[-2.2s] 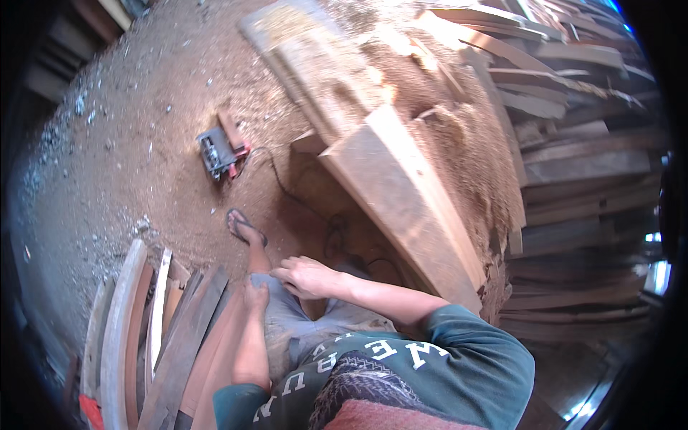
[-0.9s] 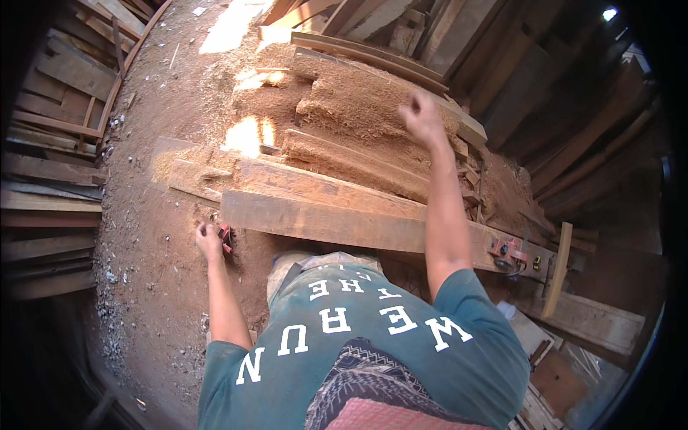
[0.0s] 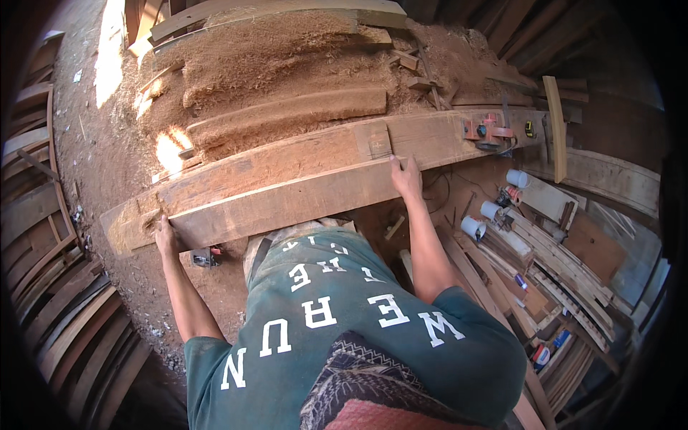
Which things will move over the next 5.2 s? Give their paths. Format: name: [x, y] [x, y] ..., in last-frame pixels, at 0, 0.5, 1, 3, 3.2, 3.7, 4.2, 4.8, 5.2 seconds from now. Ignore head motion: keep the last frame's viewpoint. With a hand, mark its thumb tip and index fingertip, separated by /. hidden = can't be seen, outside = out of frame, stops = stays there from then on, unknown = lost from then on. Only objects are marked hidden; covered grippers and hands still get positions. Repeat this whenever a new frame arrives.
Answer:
thick squared wooden beam: [285, 204] [297, 191] [290, 191] [288, 180] stops
red electric planer with blue knob: [489, 133] [489, 133] [489, 133] [489, 133] [489, 133] [489, 133] [478, 131] [439, 146] [431, 149]
small flat wooden block: [373, 140] [373, 140] [370, 137] [374, 69] stops
left hand: [164, 211]/[163, 224] [177, 192]/[161, 196] [290, 194]/[279, 171] [449, 404]/[459, 411] [481, 418]/[487, 422] [370, 324]/[360, 323] [400, 231]/[384, 221] [447, 162]/[435, 159] [448, 150]/[441, 151]
right hand: [391, 156]/[407, 157] [391, 152]/[406, 149] [370, 139]/[361, 118] [386, 123]/[392, 121] [397, 128]/[398, 116] [458, 135]/[462, 117] [493, 134]/[490, 126] [471, 144]/[464, 133] [495, 136]/[494, 132]

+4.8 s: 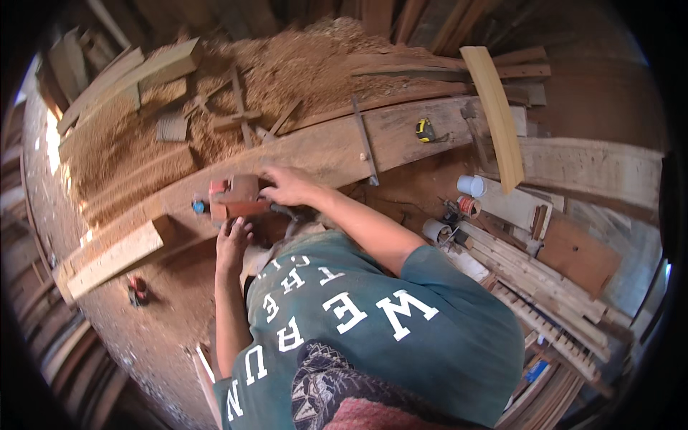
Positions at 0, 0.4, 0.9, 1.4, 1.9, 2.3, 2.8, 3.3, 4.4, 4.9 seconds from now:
red electric planer with blue knob: [234, 199] [234, 202] [221, 224] [234, 249] [237, 250] [234, 251] [208, 214] [215, 194] [165, 235] [94, 277]
metal try square: [364, 140] [366, 122] [346, 131] [346, 131] [346, 131] [346, 131] [346, 131] [346, 131] hidden hidden
left hand: [238, 220]/[237, 214] [243, 201]/[248, 201] [200, 243]/[209, 237] [230, 275]/[235, 263] [231, 277]/[237, 265] [226, 278]/[232, 265] [226, 214]/[203, 216] [234, 214]/[226, 211] [245, 301]/[238, 301] [233, 301]/[233, 299]
right hand: [270, 188]/[263, 174] [358, 154]/[360, 148] [288, 166]/[289, 163] [235, 256]/[233, 253] [216, 217]/[217, 216] [208, 218]/[207, 217] [272, 165]/[270, 159] [227, 204]/[225, 191] [178, 233]/[176, 225] [94, 273]/[95, 271]

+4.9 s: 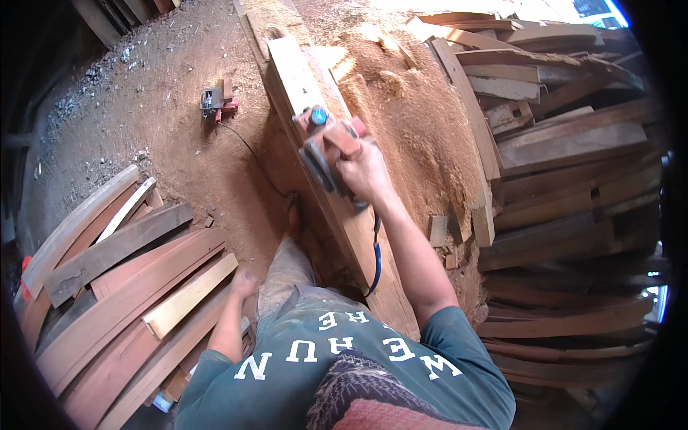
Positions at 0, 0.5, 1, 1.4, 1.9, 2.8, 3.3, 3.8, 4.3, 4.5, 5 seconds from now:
red electric planer with blue knob: [331, 148] [282, 44] [374, 259] [360, 228] [288, 40] [386, 268] [298, 70] [317, 127] [380, 276] [351, 217] [280, 42]
left hand: [253, 277]/[250, 272] [244, 148]/[241, 136] [363, 250]/[362, 231] [341, 211]/[342, 197] [258, 231]/[252, 214] [291, 272]/[285, 261] [254, 257]/[249, 252] [284, 217]/[278, 201] [366, 271]/[365, 254] [331, 199]/[334, 181] [257, 227]/[251, 210]
right hand: [340, 156]/[338, 152] [278, 29]/[275, 34] [377, 278]/[376, 258] [371, 244]/[367, 230] [281, 27]/[283, 34] [395, 287]/[395, 273] [302, 53]/[295, 53] [323, 119]/[317, 119] [381, 300]/[382, 282] [358, 230]/[352, 213] [277, 26]/[273, 26]

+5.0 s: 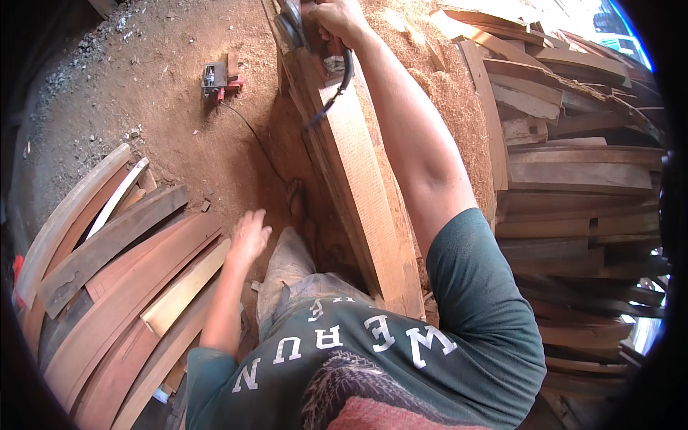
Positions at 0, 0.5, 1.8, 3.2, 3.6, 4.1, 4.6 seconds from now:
thick squared wooden beam: [356, 159] [356, 159] [356, 159] [314, 182] [373, 147] [388, 153] [369, 197]
red electric planer with blue knob: [312, 29] [386, 245] [383, 213] [432, 311] [431, 309] stops
left hand: [268, 230]/[261, 211] [369, 307]/[373, 292] [328, 282]/[324, 260] [404, 380]/[377, 335] [455, 356]/[406, 299] [462, 364]/[429, 316] [411, 343]/[379, 276]
right hand: [310, 10]/[303, 9] [396, 265]/[392, 245] [386, 219]/[381, 214] [427, 323]/[430, 314] [427, 321]/[432, 310] stops

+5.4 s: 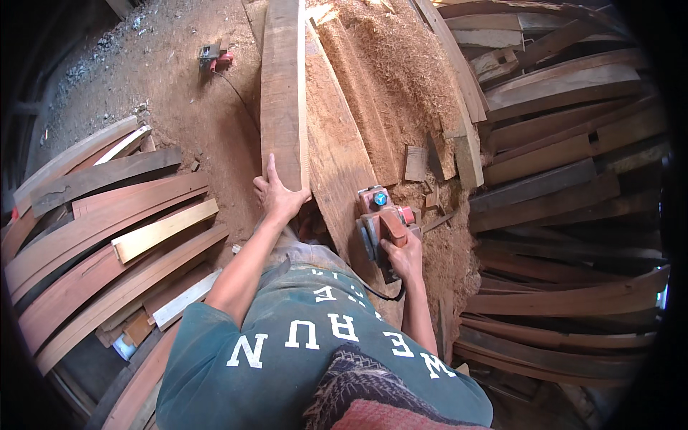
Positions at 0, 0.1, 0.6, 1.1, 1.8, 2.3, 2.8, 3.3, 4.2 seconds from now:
thick squared wooden beam: [284, 86] [291, 93] [293, 75] stops
red electric planer with blue knob: [387, 227] [387, 226] [361, 209] [319, 145] outside [291, 90] [309, 129] outside [351, 207]
left hand: [305, 192]/[267, 153] [315, 188]/[277, 153] [313, 173]/[298, 152] [305, 133]/[295, 117] [244, 130]/[242, 117] [264, 161]/[264, 147] [306, 226]/[317, 215] [302, 181]/[316, 159] [339, 194]/[353, 182]
right hand: [383, 241]/[389, 228] [384, 240]/[390, 226] [360, 233]/[365, 224] [321, 165]/[323, 160] outside [298, 102]/[296, 93] [318, 144]/[318, 131] outside [355, 240]/[359, 224]

